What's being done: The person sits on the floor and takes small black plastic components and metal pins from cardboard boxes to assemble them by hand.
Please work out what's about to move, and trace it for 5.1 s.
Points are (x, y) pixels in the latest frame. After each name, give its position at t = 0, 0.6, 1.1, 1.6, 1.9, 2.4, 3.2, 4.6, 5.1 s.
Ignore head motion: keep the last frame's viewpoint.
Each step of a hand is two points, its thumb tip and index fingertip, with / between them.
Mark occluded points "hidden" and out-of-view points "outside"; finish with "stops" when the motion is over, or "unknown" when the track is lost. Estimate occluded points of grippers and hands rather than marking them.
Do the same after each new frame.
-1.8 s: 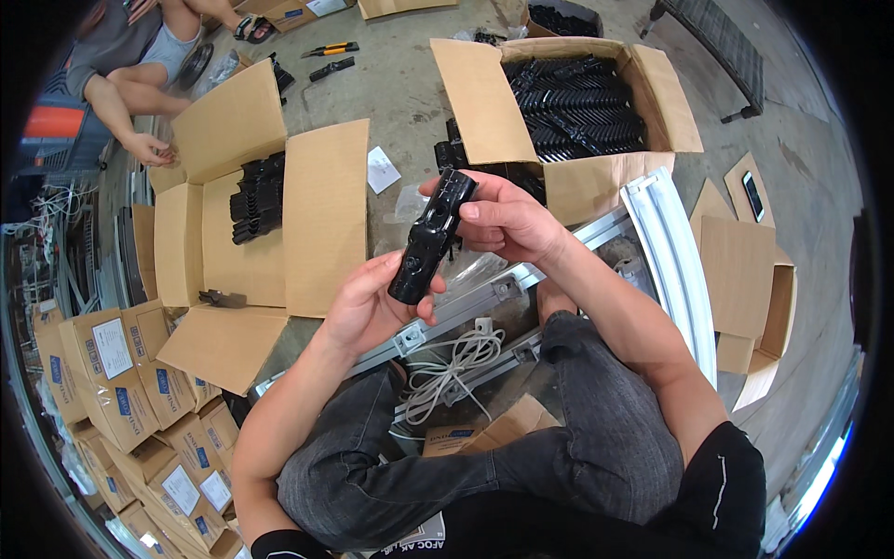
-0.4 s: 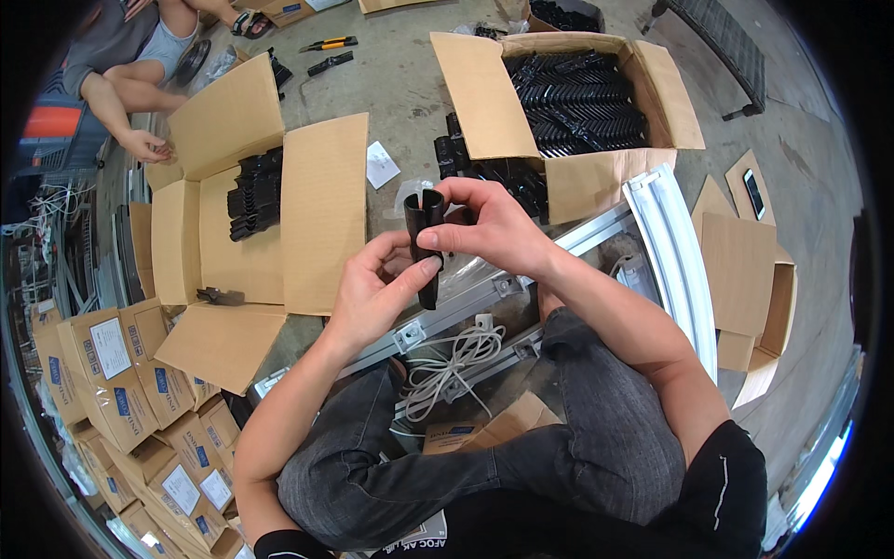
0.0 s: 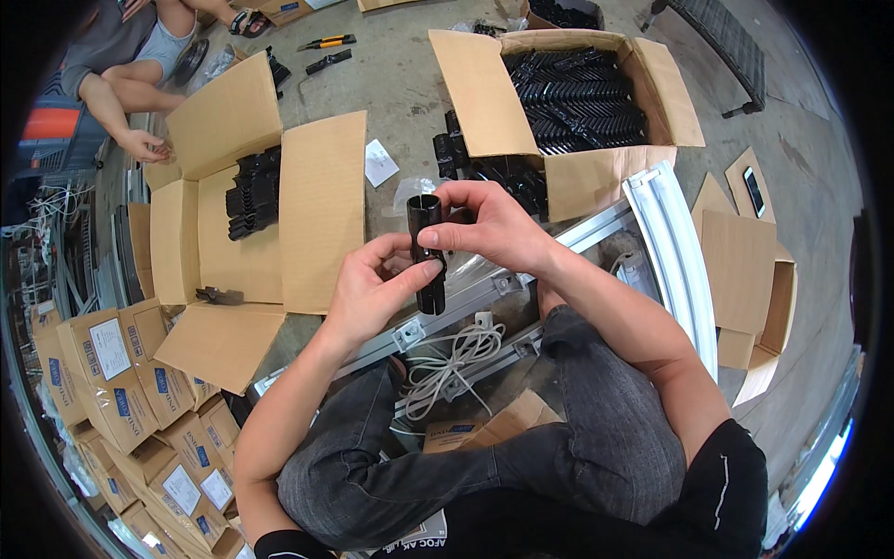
black tubular joint clamp: (427, 253) (425, 256) (412, 254) (410, 254) (405, 249) (402, 258) (399, 271) (403, 241) (417, 257)
small black bolt: hidden hidden hidden (435, 222) (426, 231) (420, 248) (418, 254) hidden hidden
left hand: (430, 271)/(428, 249) (426, 257)/(426, 240) (411, 253)/(416, 234) (410, 258)/(413, 236) (415, 265)/(412, 237) (412, 278)/(406, 239) (403, 283)/(395, 237) (403, 264)/(391, 227) (433, 276)/(415, 251)
right hand: (423, 240)/(431, 234) (420, 238)/(427, 233) (471, 190)/(459, 182) (442, 212)/(442, 215) (439, 228)/(436, 224) (432, 255)/(427, 246) (429, 259)/(420, 250) (418, 265)/(412, 236) (429, 237)/(430, 237)

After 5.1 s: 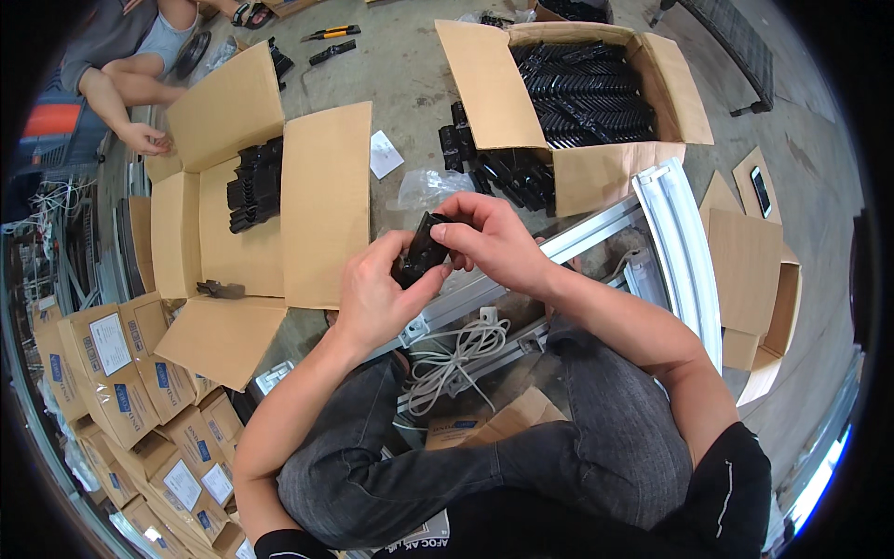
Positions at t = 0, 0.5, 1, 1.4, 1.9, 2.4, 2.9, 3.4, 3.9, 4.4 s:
black tubular joint clamp: (422, 252) (403, 254) (382, 239) (373, 243) (375, 248) (416, 224) (435, 219) (425, 228) stops
left hand: (438, 272)/(420, 246) (406, 256)/(413, 234) (381, 229)/(389, 216) (349, 223)/(378, 215) (352, 230)/(372, 222) (404, 205)/(410, 200) (428, 199)/(425, 194) (419, 210)/(418, 202) stops
right hand: (435, 231)/(435, 231) (438, 177)/(427, 189) (413, 255)/(411, 255) (408, 264)/(407, 264) (429, 257)/(428, 254) (455, 213)/(451, 201) (463, 209)/(468, 193) (451, 219)/(453, 204) (449, 222)/(451, 208) (447, 217)/(457, 211)

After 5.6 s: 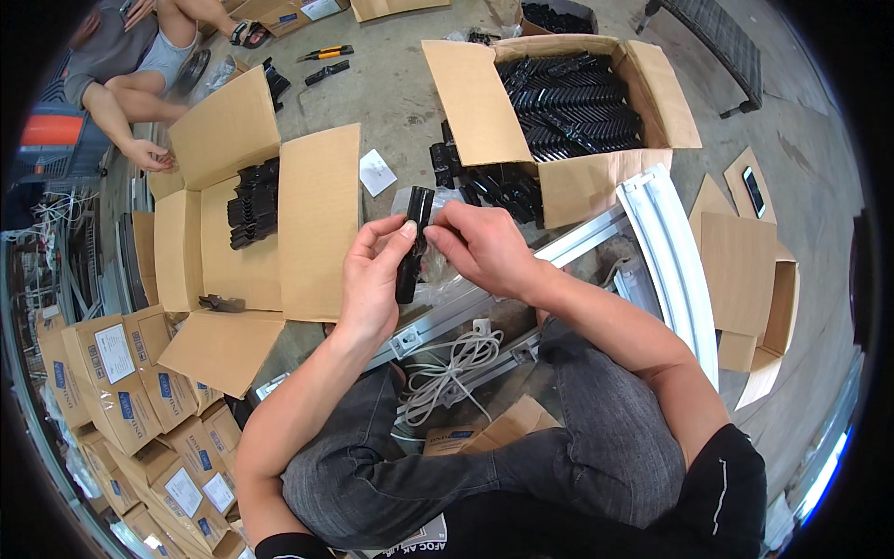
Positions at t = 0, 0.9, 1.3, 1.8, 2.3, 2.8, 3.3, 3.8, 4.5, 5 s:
black tubular joint clamp: (413, 245) (413, 244) (414, 245) (416, 249) (417, 253) (431, 266) (472, 195) hidden hidden hidden
left hand: (405, 227)/(407, 219) (406, 227)/(408, 222) (404, 225)/(409, 222) (403, 227)/(412, 226) (399, 227)/(423, 232) (387, 244)/(410, 258) (392, 256)/(412, 262) (230, 198)/(268, 194) (259, 244)/(242, 227) (263, 255)/(246, 244)
right hand: (431, 241)/(442, 227) (432, 239)/(441, 226) (430, 241)/(442, 226) (434, 244)/(445, 228) (452, 231)/(446, 195) (471, 272)/(452, 247) (469, 197)/(485, 213) (467, 184)/(488, 175) (438, 243)/(440, 241) (457, 258)/(445, 255)

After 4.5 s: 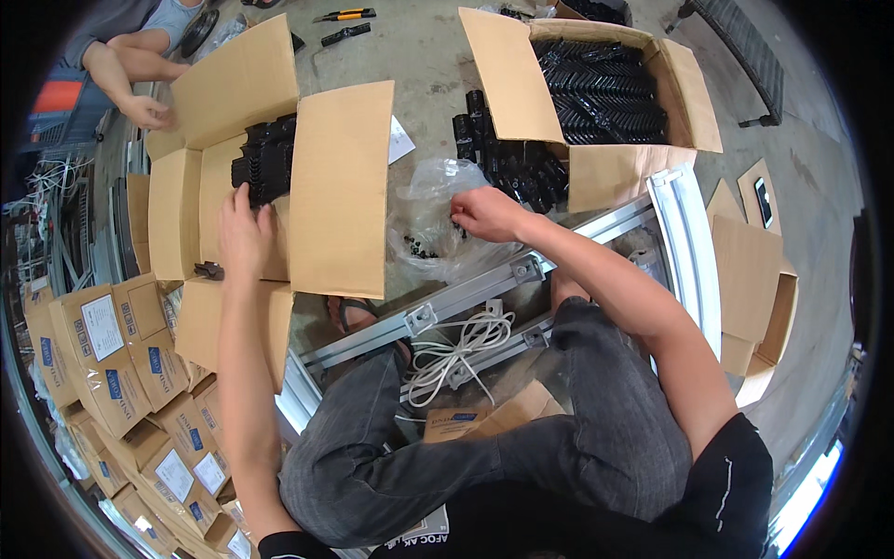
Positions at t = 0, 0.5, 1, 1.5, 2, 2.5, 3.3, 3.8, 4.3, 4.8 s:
black tubular joint clamp: hidden (270, 207) (282, 207) (271, 220) (225, 202) (355, 200) (429, 227) (429, 233) (431, 231) (448, 236)
left hand: (263, 208)/(246, 189) (266, 219)/(249, 208) (287, 226)/(265, 228) (274, 214)/(272, 209) (228, 185)/(243, 191) (348, 178)/(378, 187) (438, 222)/(438, 224) (438, 244)/(434, 226) (441, 228)/(442, 223) (456, 251)/(441, 226)
right hand: (456, 218)/(458, 215) (471, 234)/(459, 230) (473, 227)/(473, 223) (479, 224)/(477, 218) (476, 210)/(470, 214) (454, 191)/(460, 216) (455, 193)/(453, 203) (453, 204)/(442, 201) (449, 192)/(446, 202) (460, 194)/(461, 211)

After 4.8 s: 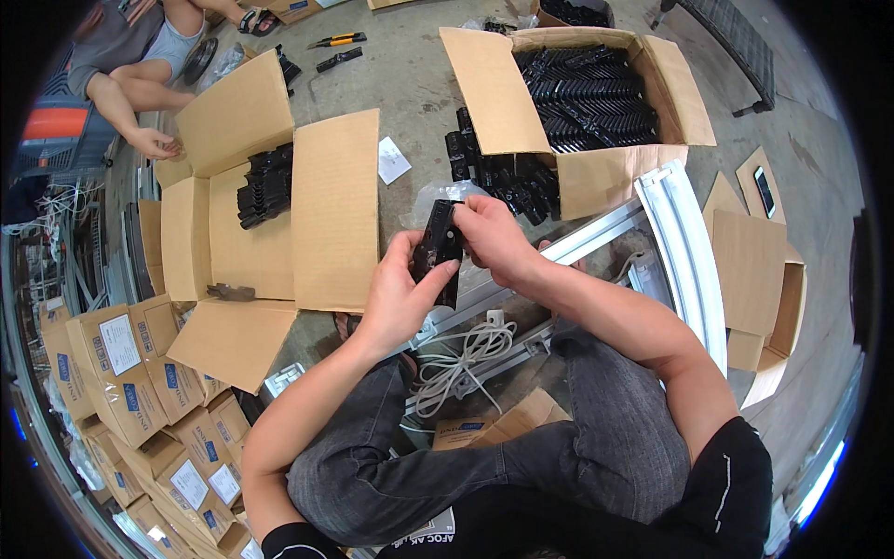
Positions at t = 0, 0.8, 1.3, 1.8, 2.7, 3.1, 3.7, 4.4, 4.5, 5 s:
black tubular joint clamp: (441, 252) (433, 252) (436, 257) (442, 267) (454, 258) (452, 252) (454, 245) (443, 234) (437, 232) (405, 219)
left hand: (449, 265)/(434, 242) (445, 256)/(439, 245) (450, 265)/(439, 249) (463, 289)/(443, 257) (464, 297)/(457, 279) (465, 294)/(459, 283) (466, 287)/(461, 281) (456, 273)/(458, 258) (453, 272)/(455, 250) (428, 257)/(434, 228)
right hand: (450, 211)/(452, 227) (453, 198)/(447, 229) (441, 215)/(441, 229) (439, 234)/(434, 235) (452, 213)/(446, 218) (446, 215)/(445, 214) (451, 199)/(453, 213) (477, 209)/(471, 201) (474, 218)/(463, 207) (460, 205)/(447, 207)

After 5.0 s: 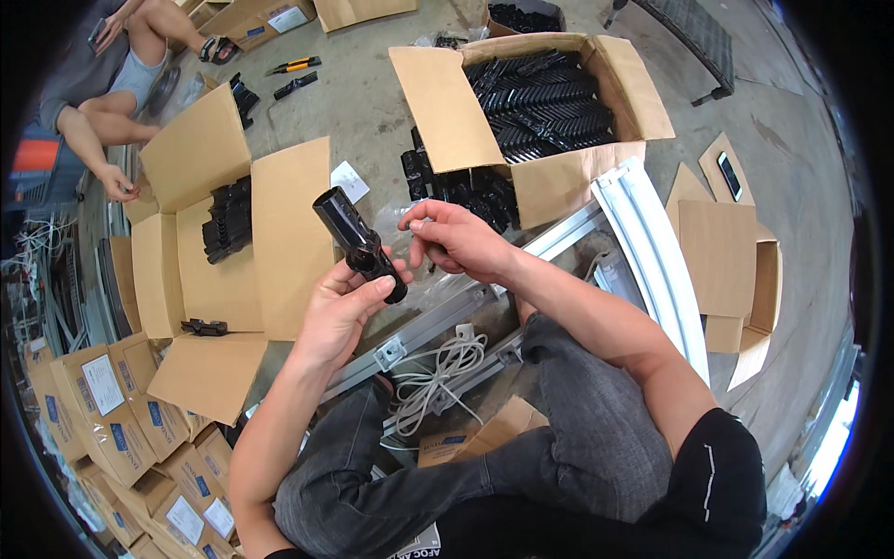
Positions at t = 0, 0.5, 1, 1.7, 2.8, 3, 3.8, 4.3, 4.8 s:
black tubular joint clamp: (360, 246) (359, 247) (356, 246) (360, 254) (355, 248) (356, 250) (389, 247) (405, 252) (395, 250)
small black bolt: (415, 226) (406, 244) (393, 260) (390, 268) (387, 267) (389, 268) hidden hidden hidden
left hand: (385, 281)/(390, 252) (384, 282)/(389, 252) (386, 283)/(385, 251) (392, 293)/(385, 254) (391, 293)/(379, 250) (391, 294)/(382, 252) (388, 285)/(376, 253) (397, 296)/(390, 264) (389, 290)/(393, 274)
right hand: (415, 226)/(402, 229) (415, 235)/(414, 227) (399, 269)/(407, 257) (398, 272)/(393, 262) (396, 269)/(391, 262) (398, 271)/(393, 262) (393, 278)/(393, 269) (394, 266)/(396, 257) (387, 240)/(394, 256)

